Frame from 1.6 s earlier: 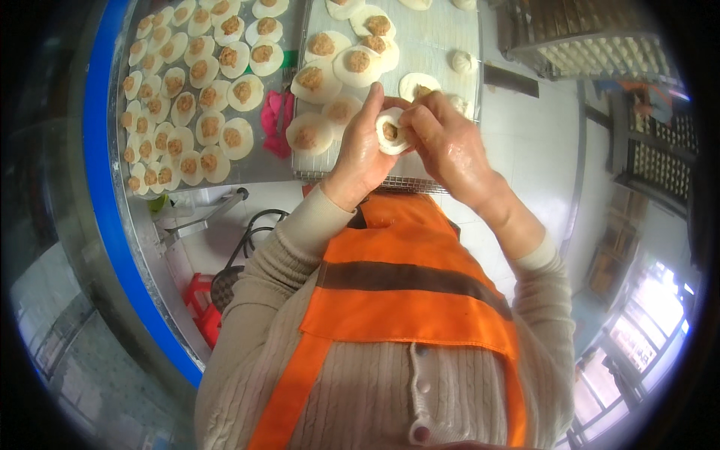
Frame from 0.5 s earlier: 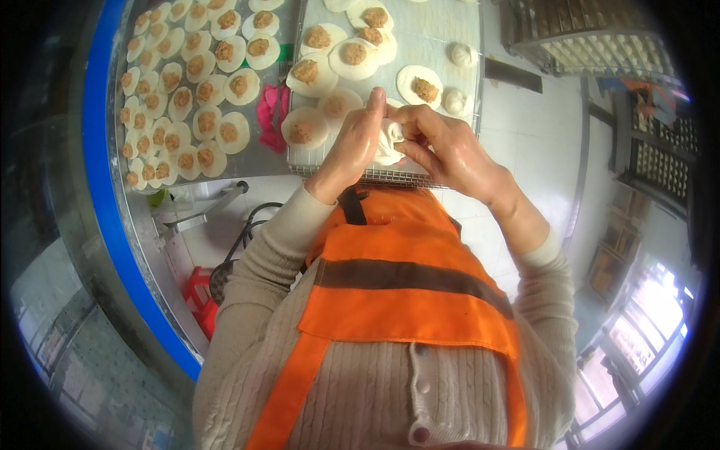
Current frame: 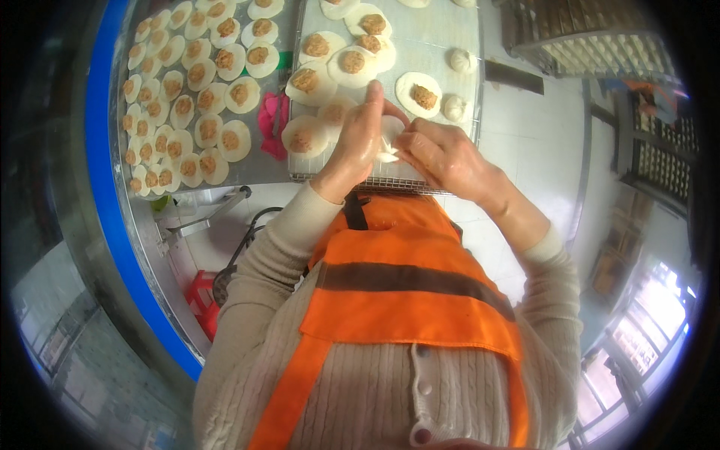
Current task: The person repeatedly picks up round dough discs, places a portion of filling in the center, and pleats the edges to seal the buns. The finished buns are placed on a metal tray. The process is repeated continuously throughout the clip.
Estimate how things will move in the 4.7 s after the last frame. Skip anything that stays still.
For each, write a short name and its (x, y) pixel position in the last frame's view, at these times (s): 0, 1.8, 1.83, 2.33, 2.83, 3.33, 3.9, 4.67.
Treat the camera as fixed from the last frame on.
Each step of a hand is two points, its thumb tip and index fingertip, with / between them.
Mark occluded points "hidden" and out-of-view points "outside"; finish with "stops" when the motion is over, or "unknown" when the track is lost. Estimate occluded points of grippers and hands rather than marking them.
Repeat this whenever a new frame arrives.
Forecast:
pleated filled dough bun: (389, 139) (453, 31) (453, 32) (461, 27) stops
dough wrapper with filling (bun): (420, 94) (421, 107) (420, 107) (403, 92) (373, 132) (368, 135) (366, 128) (382, 130)
left hand: (369, 81)/(401, 119) (426, 119)/(407, 102) (428, 120)/(407, 105) (402, 89)/(400, 74) (378, 129)/(371, 98) (377, 131)/(377, 110) (369, 120)/(371, 99) (381, 126)/(379, 101)
right hand: (397, 156)/(399, 132) (452, 39)/(457, 25) (452, 39)/(458, 27) (420, 77)/(413, 77) (400, 123)/(389, 109) (397, 132)/(394, 121) (393, 118)/(392, 106) (402, 127)/(407, 120)

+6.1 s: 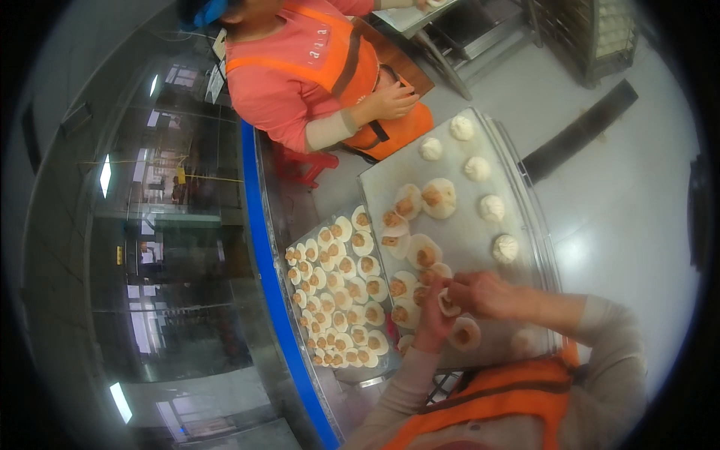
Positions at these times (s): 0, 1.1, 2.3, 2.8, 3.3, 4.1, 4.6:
dough wrapper with filling (bun): (449, 301) (442, 314) (437, 314) (443, 330) (487, 381) (486, 348) (482, 353)
dough wrapper with filling (bun): (464, 334) (464, 334) (464, 334) (464, 334) (464, 334) (474, 325) (432, 342)
left hand: (431, 280)/(446, 276) (412, 294)/(444, 292) (410, 296)/(436, 299) (421, 305)/(448, 304) (444, 340)/(449, 330) (482, 322)/(472, 307) (426, 327)/(437, 314)
right hand: (460, 301)/(450, 293) (454, 315)/(435, 301) (448, 323)/(446, 315) (450, 348)/(437, 322) (489, 386)/(491, 365) (487, 351)/(493, 336) (526, 329)/(535, 317)

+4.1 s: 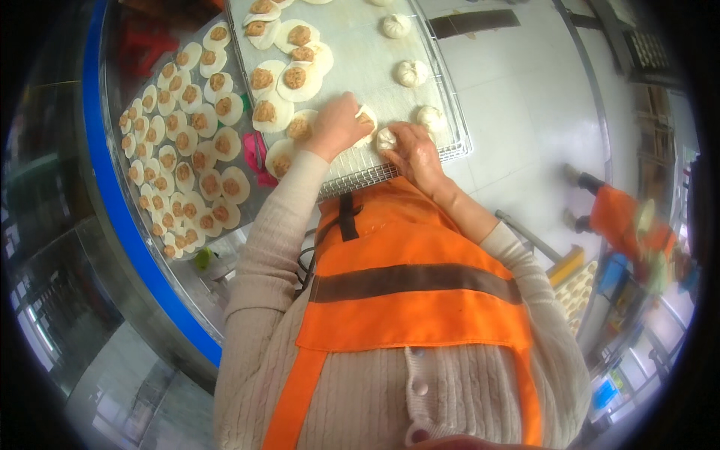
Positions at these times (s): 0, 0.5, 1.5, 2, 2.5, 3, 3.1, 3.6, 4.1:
dough wrapper with filling (bun): (361, 123) (319, 131) (347, 153) (345, 144) (352, 140) (343, 133) (340, 129) (342, 137) (350, 115)
left hand: (369, 124)/(352, 111) (306, 118)/(314, 110) (351, 140)/(354, 125) (359, 142)/(340, 104) (364, 134)/(358, 111) (343, 130)/(344, 114) (337, 129)/(338, 113) (337, 135)/(335, 113) (345, 115)/(339, 88)
right hand: (386, 153)/(390, 132) (429, 120)/(438, 103) (369, 137)/(368, 130) (368, 130)/(361, 119) (372, 127)/(366, 119) (364, 129)/(356, 115) (356, 128)/(351, 111) (356, 133)/(347, 121) (369, 110)/(361, 103)

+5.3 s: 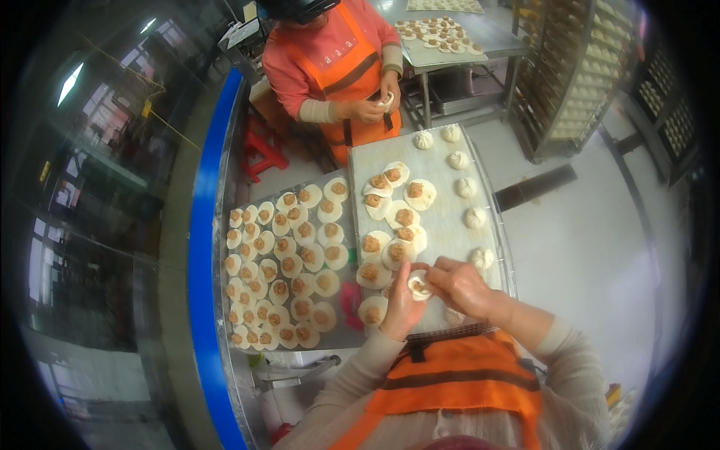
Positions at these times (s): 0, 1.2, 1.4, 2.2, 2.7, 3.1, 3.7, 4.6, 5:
dough wrapper with filling (bun): (420, 285) (415, 293) (417, 293) (421, 290) (426, 290) (441, 298) (442, 268) stops
dough wrapper with filling (bun): (398, 253) (398, 253) (398, 253) (398, 253) (398, 253) (398, 253) (400, 255) (402, 289) (404, 299)
left hand: (400, 260)/(424, 264) (392, 265)/(420, 271) (396, 258)/(425, 274) (396, 263)/(427, 272) (410, 273)/(428, 279) (418, 278)/(436, 276) (399, 254)/(387, 243) (393, 283)/(401, 272) (396, 292)/(403, 281)
right hand: (432, 287)/(424, 278) (428, 295)/(417, 286) (430, 303)/(419, 284) (439, 295)/(431, 285) (439, 295)/(437, 288) (443, 309)/(437, 281) (448, 277)/(445, 260) (466, 271)/(467, 249) (485, 269)/(485, 250)

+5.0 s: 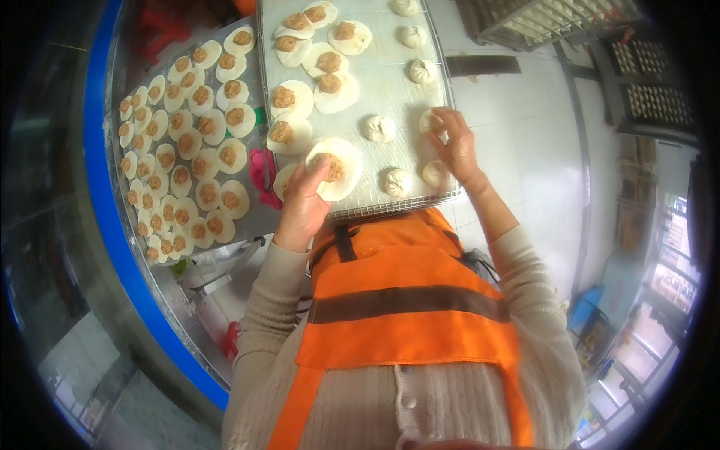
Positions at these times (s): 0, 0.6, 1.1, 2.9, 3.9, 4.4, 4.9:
dough wrapper with filling (bun): (333, 169) (346, 167) (358, 158) (359, 173) (369, 161) (378, 144) (384, 146)
left hand: (322, 160)/(329, 144) (334, 163)/(338, 147) (349, 158)/(347, 147) (351, 165)/(353, 147) (361, 162)/(360, 142) (366, 149)/(359, 129) (373, 149)/(371, 126)
right hand: (430, 136)/(431, 113) (417, 77)/(418, 59) (421, 76)/(419, 52) (384, 153)/(378, 140) (381, 160)/(378, 147) (391, 143)/(392, 132) (395, 150)/(384, 135)

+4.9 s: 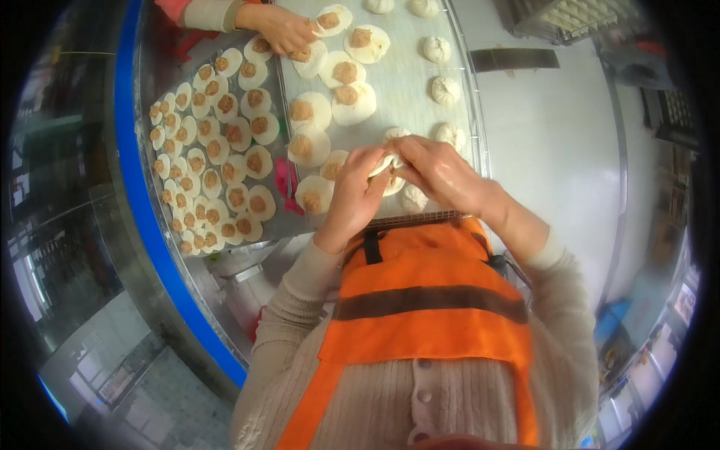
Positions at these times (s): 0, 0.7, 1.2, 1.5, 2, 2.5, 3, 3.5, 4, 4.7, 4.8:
dough wrapper with filling (bun): (388, 173) (378, 168) (380, 169) (377, 167) (388, 178) (389, 179) (389, 183) (383, 198) (387, 194) (384, 182) (385, 187)
left hand: (386, 167)/(385, 142) (377, 165)/(376, 143) (375, 163)/(375, 140) (341, 135)/(385, 133) (364, 135)/(403, 150) (358, 136)/(400, 150) (359, 137)/(400, 155) (355, 153)/(397, 173) (351, 146)/(395, 167) (345, 152)/(386, 161) (350, 150)/(389, 162)
right hand: (406, 170)/(394, 156) (397, 170)/(389, 154) (387, 169)/(393, 163) (393, 165)/(396, 159) (407, 178)/(388, 159) (410, 178)/(386, 157) (412, 183)/(386, 164) (401, 198)/(387, 188) (404, 204)/(393, 190) stops

